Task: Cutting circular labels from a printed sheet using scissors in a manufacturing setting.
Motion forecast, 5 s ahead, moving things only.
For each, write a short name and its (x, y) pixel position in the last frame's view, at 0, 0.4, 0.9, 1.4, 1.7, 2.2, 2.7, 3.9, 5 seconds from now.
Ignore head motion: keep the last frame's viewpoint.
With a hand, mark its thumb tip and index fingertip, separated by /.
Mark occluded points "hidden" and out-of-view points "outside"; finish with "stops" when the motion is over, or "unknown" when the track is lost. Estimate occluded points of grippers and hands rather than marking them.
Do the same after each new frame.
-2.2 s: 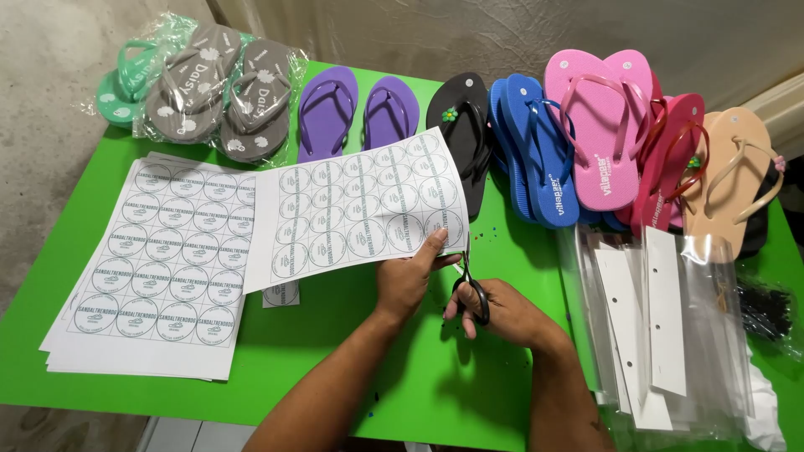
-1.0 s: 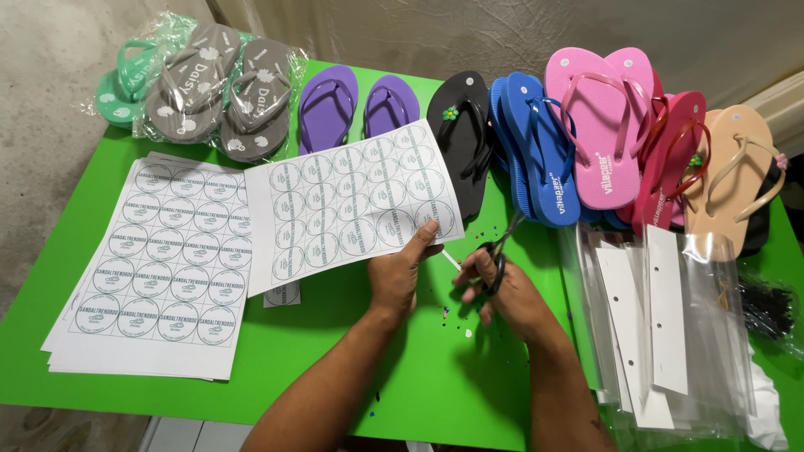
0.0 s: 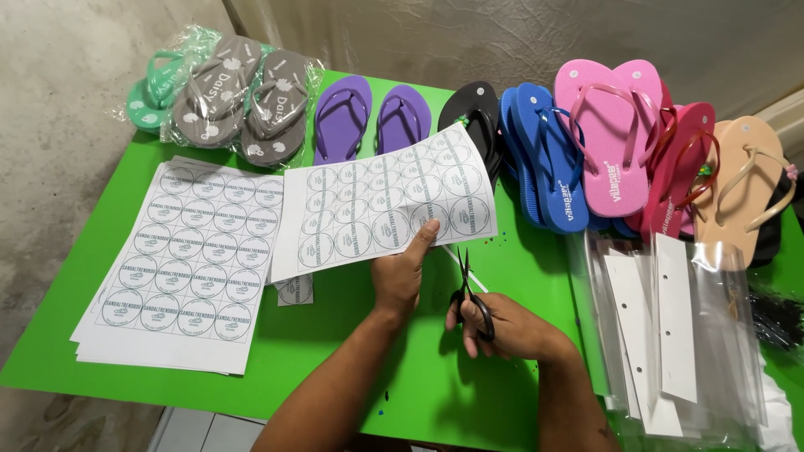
printed sheet of circular labels: (383, 207) (397, 208) (399, 208) (398, 207) (396, 208) (393, 208) (393, 209) (399, 208) (404, 210)
black-handled scissors: (467, 294) (467, 282) (469, 282) (468, 283) (467, 280) (467, 276) (468, 276) (471, 277) (475, 277)
left hand: (436, 224)/(413, 213) (459, 237)/(437, 225) (453, 237)/(436, 228) (451, 235)/(433, 223) (453, 240)/(431, 223) (448, 232)/(431, 223) (447, 232)/(429, 220) (454, 238)/(434, 227) (466, 245)/(443, 226)

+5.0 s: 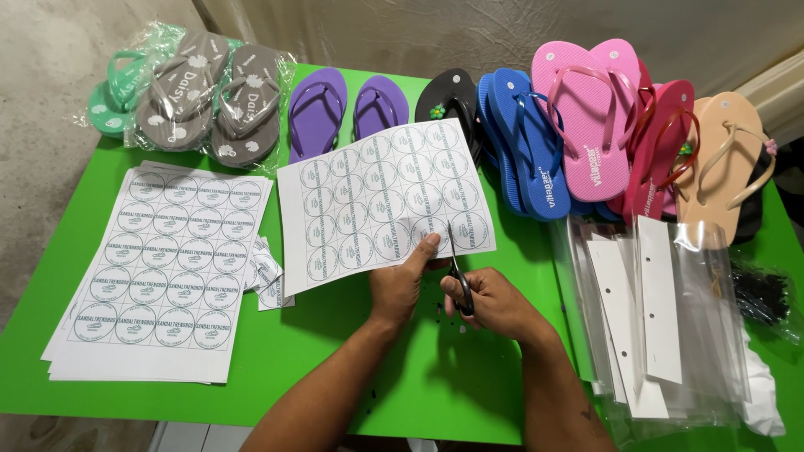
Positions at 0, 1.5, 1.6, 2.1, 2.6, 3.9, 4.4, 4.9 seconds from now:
left hand: (446, 238)/(423, 220) (442, 244)/(415, 220) (441, 242)/(415, 218) (446, 247)/(422, 224) (447, 244)/(426, 223) (438, 250)/(426, 253) (433, 240)/(411, 225) (429, 261)/(417, 251)
right hand: (439, 276)/(448, 316) (441, 271)/(450, 313) (441, 272)/(449, 312) (443, 269)/(452, 311) (446, 267)/(454, 309) stops

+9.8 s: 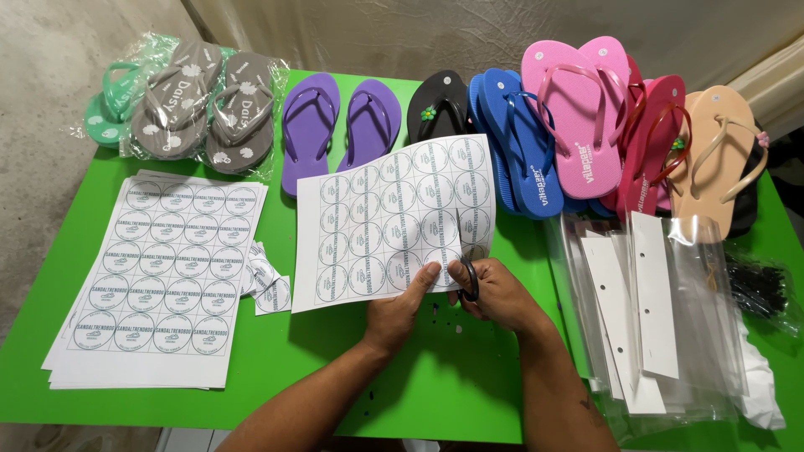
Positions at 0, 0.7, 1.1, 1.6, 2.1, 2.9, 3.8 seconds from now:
printed sheet of circular labels: (394, 225) (397, 229) (397, 229) (400, 231) (400, 231) (401, 234) (404, 238)
left hand: (436, 266)/(419, 246) (442, 269)/(429, 250) (442, 269)/(428, 248) (446, 275)/(430, 251) (446, 271)/(426, 245) (448, 274)/(435, 254) (448, 281)/(441, 255)
right hand: (447, 258)/(456, 303) (452, 258)/(471, 300) (451, 258)/(471, 300) (454, 255)/(479, 296) stops

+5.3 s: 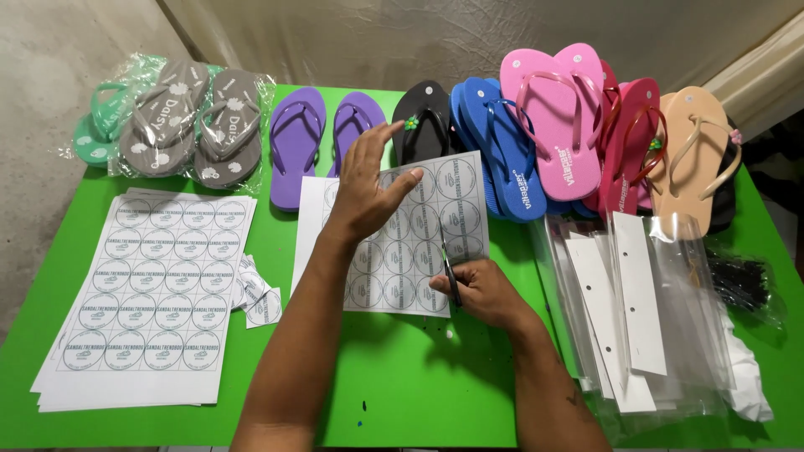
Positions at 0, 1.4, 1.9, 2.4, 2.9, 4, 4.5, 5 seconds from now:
printed sheet of circular labels: (389, 239) (371, 264) (369, 263) (372, 264) (371, 265) (372, 273) (374, 277) (374, 280)
black-handled scissors: (448, 269) (440, 282) stops
left hand: (419, 175)/(401, 128) (398, 206)/(388, 218) (397, 206)/(386, 218) (401, 215)/(392, 217) (405, 227)/(396, 230) (405, 235)/(398, 234) stops
right hand: (435, 279)/(461, 301) (424, 295)/(453, 319) stops

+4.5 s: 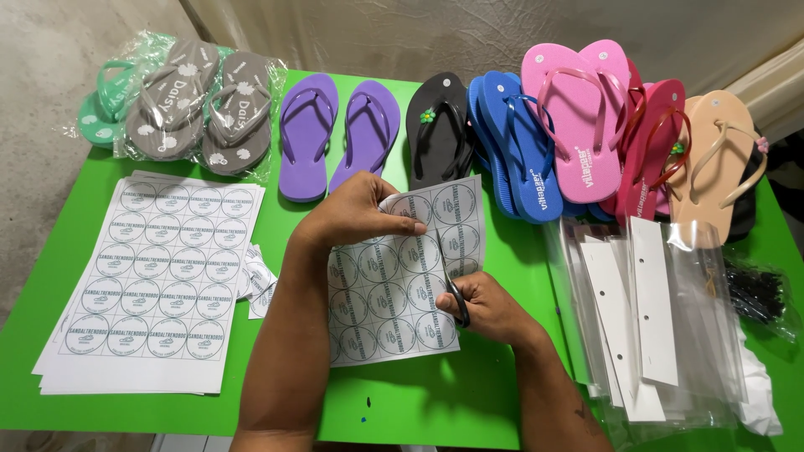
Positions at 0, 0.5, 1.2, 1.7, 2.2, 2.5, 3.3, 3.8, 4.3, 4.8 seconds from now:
printed sheet of circular labels: (383, 272) (384, 275) (383, 273) (382, 280) (381, 280) (382, 281) (382, 281) (384, 284) stops
left hand: (413, 231)/(407, 229) (415, 234)/(408, 232) (419, 231)/(416, 227) (421, 234)/(421, 229) (420, 232)/(421, 228) (420, 237)/(421, 230) (423, 238)/(423, 233) (424, 237)/(424, 235) (423, 237)/(424, 234) (430, 243)/(427, 240)

